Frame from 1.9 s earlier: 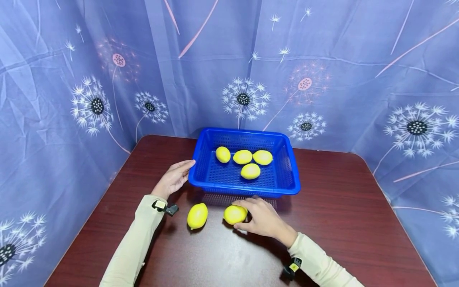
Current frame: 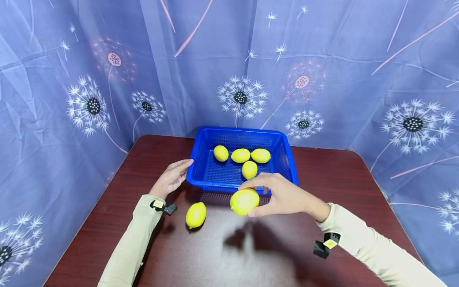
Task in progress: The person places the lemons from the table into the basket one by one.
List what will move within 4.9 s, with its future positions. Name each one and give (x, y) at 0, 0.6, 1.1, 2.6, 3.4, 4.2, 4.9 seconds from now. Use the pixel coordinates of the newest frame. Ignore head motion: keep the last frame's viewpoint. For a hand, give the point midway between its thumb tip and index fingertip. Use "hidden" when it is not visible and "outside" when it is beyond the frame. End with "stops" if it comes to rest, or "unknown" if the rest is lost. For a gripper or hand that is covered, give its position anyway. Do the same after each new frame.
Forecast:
yellow lemon: (245, 202) (242, 179) (238, 163) (231, 166) stops
right hand: (246, 203) (245, 180) (239, 163) (233, 152) (233, 172) (212, 216) (195, 215)

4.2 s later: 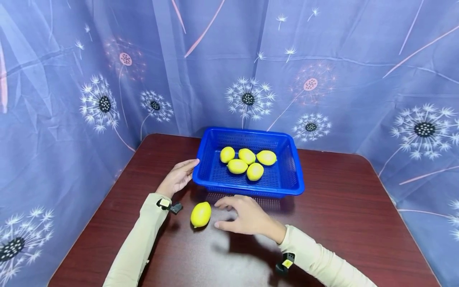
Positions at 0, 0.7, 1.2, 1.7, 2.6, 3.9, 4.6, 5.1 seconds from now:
yellow lemon: (201, 214) (201, 215) (201, 215) (206, 217) (222, 208) (229, 170) (226, 160) (222, 161)
right hand: (218, 216) (201, 214) (200, 215) (205, 217) (221, 209) (229, 170) (226, 160) (222, 162)

